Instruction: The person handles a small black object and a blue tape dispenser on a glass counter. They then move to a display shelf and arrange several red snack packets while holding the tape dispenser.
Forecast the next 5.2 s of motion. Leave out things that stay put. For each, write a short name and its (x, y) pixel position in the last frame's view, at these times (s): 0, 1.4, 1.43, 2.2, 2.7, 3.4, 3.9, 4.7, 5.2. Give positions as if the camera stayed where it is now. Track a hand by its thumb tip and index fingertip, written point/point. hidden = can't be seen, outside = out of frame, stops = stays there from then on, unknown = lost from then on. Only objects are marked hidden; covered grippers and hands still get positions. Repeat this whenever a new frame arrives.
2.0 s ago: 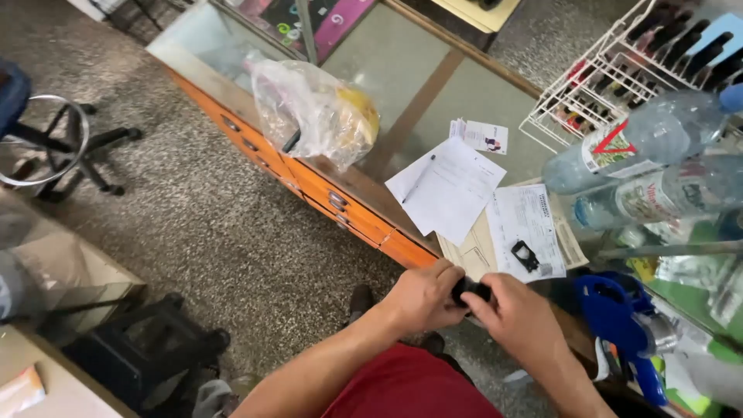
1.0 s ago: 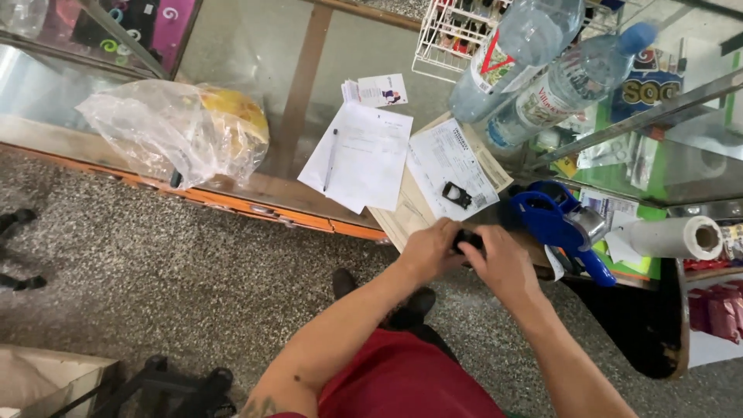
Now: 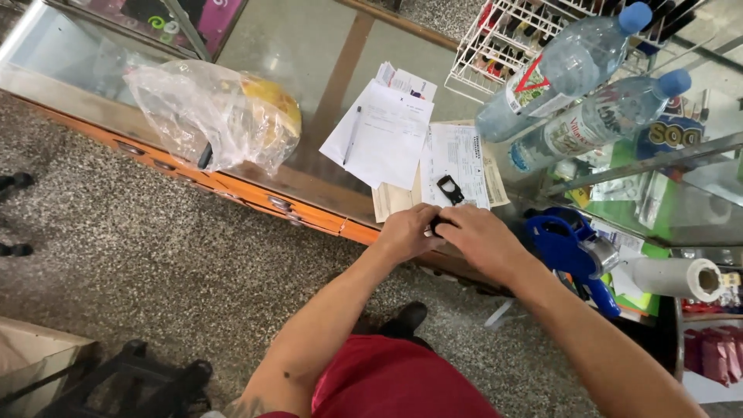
black bottle cap with applicator: (442, 224) (476, 225) (476, 225) (510, 232) (511, 242) (516, 242) (528, 233) (529, 220) (533, 220)
black plastic ink roller holder: (450, 189) (450, 189) (450, 189) (450, 189) (464, 198) (482, 153) (469, 177) (489, 190) (500, 194)
left hand: (445, 241)/(441, 212) (443, 244)/(440, 210) (443, 244)/(440, 211) (418, 202)/(425, 178) (437, 194)/(451, 192) (469, 153)/(466, 148) (437, 169)/(439, 162) (449, 175)/(452, 174) (454, 174)/(459, 174)
right hand: (434, 244)/(437, 227) (474, 238)/(478, 213) (474, 238)/(478, 213) (496, 245)/(513, 220) (498, 254)/(513, 229) (504, 255)/(525, 233) (519, 248)/(534, 223) (524, 234)/(541, 213) (527, 233)/(543, 211)

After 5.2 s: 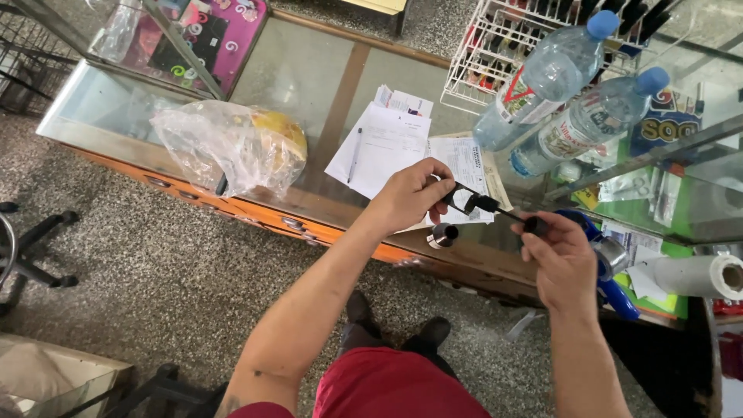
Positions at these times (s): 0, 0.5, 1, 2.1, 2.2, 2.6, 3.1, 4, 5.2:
black bottle cap with applicator: (532, 225) (543, 235) (549, 242) (532, 242) (542, 247) (537, 247) (546, 251) (551, 249) (546, 239)
black plastic ink roller holder: (462, 199) (468, 204) (465, 211) (474, 219) stops
left hand: (445, 185)/(452, 185) (452, 189)/(459, 189) (450, 196)/(458, 193) (465, 200)/(466, 203) (461, 198)/(462, 203) (463, 198)/(463, 202) (458, 198)/(463, 196) (459, 199)/(460, 204) (465, 200)/(464, 204)
right hand: (527, 238)/(542, 216) (538, 251)/(555, 226) (545, 257)/(561, 234) (529, 257)/(542, 237) (537, 264)/(551, 244) (533, 263)/(546, 242) (540, 267)/(558, 243) (545, 267)/(561, 244) (541, 256)/(554, 235)

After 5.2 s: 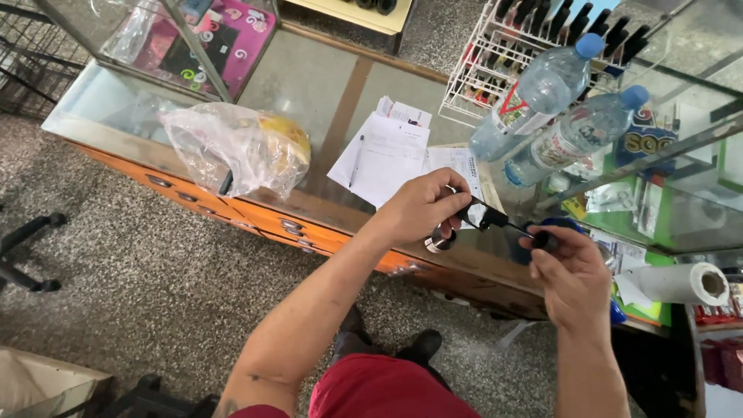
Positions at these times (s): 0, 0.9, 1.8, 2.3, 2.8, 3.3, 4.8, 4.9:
black bottle cap with applicator: (541, 239) (545, 243) (489, 236) (473, 232) (456, 235) (455, 234) (449, 242) (446, 243)
black plastic ink roller holder: (475, 212) (475, 215) (440, 292) (431, 294) (430, 293) (437, 288) (457, 282) (455, 282)
left hand: (466, 197)/(466, 201) (466, 199)/(466, 202) (435, 278)/(436, 278) (423, 280)/(428, 275) (422, 279)/(426, 275) (436, 274)/(436, 269) (461, 276)/(451, 269) (459, 275)/(449, 269)
right hand: (536, 255)/(548, 235) (541, 258)/(555, 237) (486, 247)/(482, 224) (470, 243)/(467, 220) (452, 244)/(451, 224) (441, 241)/(466, 234) (443, 248)/(466, 241) (442, 245)/(466, 244)

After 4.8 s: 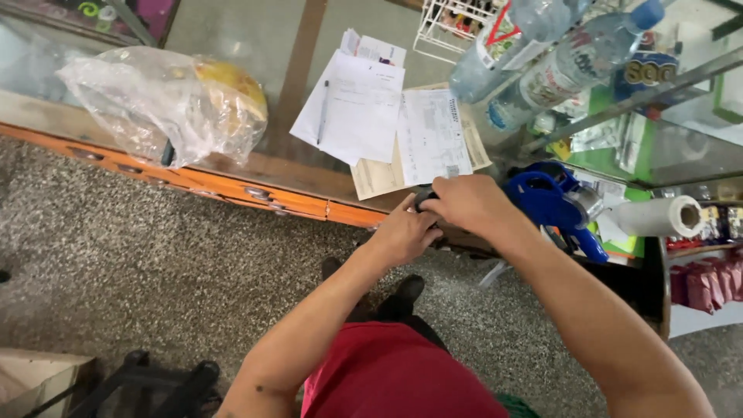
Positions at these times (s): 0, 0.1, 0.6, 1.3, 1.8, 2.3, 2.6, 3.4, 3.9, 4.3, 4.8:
black plastic ink roller holder: (439, 242) (437, 241) (437, 241) (462, 266) (536, 286) (589, 305) (611, 319) (654, 358) (675, 350) (738, 350) (721, 297)
blue tape dispenser (label gun): (551, 206) (551, 206) (551, 206) (551, 206) (551, 206) (551, 206) (551, 206) (559, 207) (610, 232) (672, 267) (697, 293)
left hand: (443, 235)/(432, 228) (440, 234)/(430, 228) (441, 232)/(433, 221) (463, 265)/(458, 232) (544, 280)/(539, 258) (605, 304)/(612, 258) (505, 191)/(522, 155) (508, 195)/(527, 174) (556, 227)/(565, 203) (618, 267)/(629, 241) (647, 295)/(660, 259)
right hand: (423, 207)/(446, 197) (421, 204)/(447, 201) (424, 194)/(452, 211) (478, 256)/(471, 241) (549, 283)/(547, 265) (598, 319)/(593, 289) (629, 343)/(633, 314) (667, 379)/(677, 342) (683, 371)/(695, 339) (740, 377)/outside (723, 320)/outside

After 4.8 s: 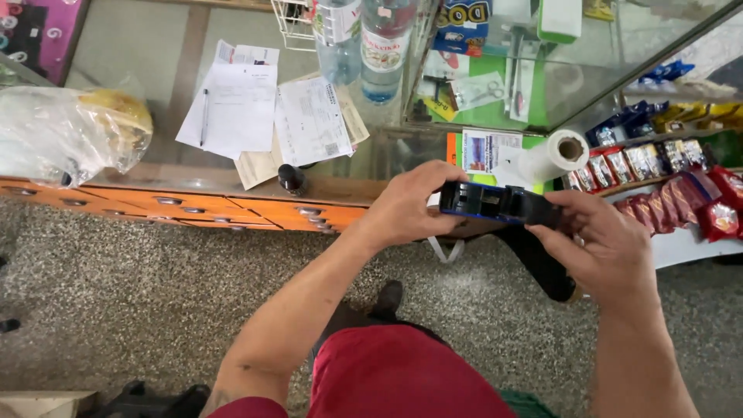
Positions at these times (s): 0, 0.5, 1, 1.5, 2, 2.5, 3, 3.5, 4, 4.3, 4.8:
black plastic ink roller holder: (532, 208) (509, 213) (510, 219) (509, 221) (513, 219) (515, 215) (513, 215) (513, 222) (516, 216) hidden hidden
blue tape dispenser (label gun): (482, 202) (476, 208) (481, 212) (490, 214) (497, 213) (501, 214) (505, 214) (513, 224) (522, 225) (534, 237) (535, 258)
left hand: (459, 218)/(468, 181) (453, 221)/(465, 189) (452, 223)/(468, 192) (471, 224)/(479, 191) (468, 224)/(481, 190) (464, 223)/(480, 190) (471, 221)/(482, 187) (475, 232)/(484, 195) (479, 236)/(487, 203) (482, 246)/(520, 224) (485, 268)/(515, 252)
right hand: (537, 230)/(553, 198) (523, 240)/(528, 204) (525, 247)/(528, 208) (517, 248)/(523, 211) (511, 240)/(525, 200) (509, 252)/(508, 220) (502, 258)/(495, 221) (526, 254)/(547, 195) (542, 257)/(553, 203) (543, 267)/(549, 210) (535, 290)/(543, 235)

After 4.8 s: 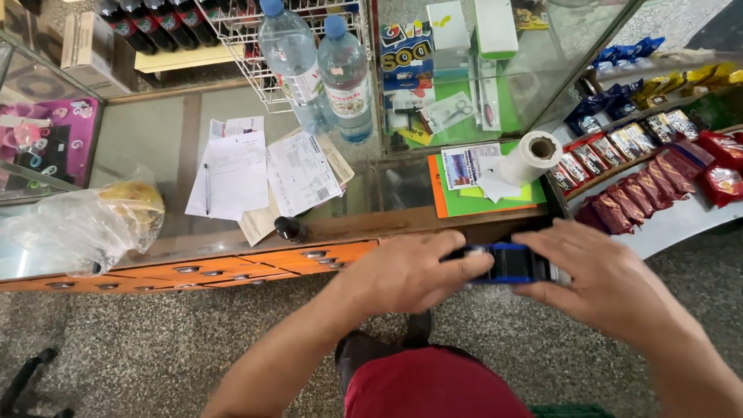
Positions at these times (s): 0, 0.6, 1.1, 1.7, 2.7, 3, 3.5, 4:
blue tape dispenser (label gun): (507, 264) (518, 293) (506, 289) (452, 260) (407, 209) (352, 176) (271, 168) (276, 156)
left hand: (465, 281)/(486, 262) (487, 311)/(496, 265) (453, 305)/(458, 261) (314, 250)/(318, 227) (267, 208)/(276, 194) (251, 221)/(251, 203) (240, 229)/(225, 214) (239, 231)/(236, 214)
right hand: (521, 294)/(516, 239) (536, 317)/(536, 274) (553, 334)/(551, 292) (458, 301)/(462, 275) (388, 248)/(401, 227) (345, 212)/(361, 191) (283, 188)/(299, 167) (291, 173)/(299, 156)

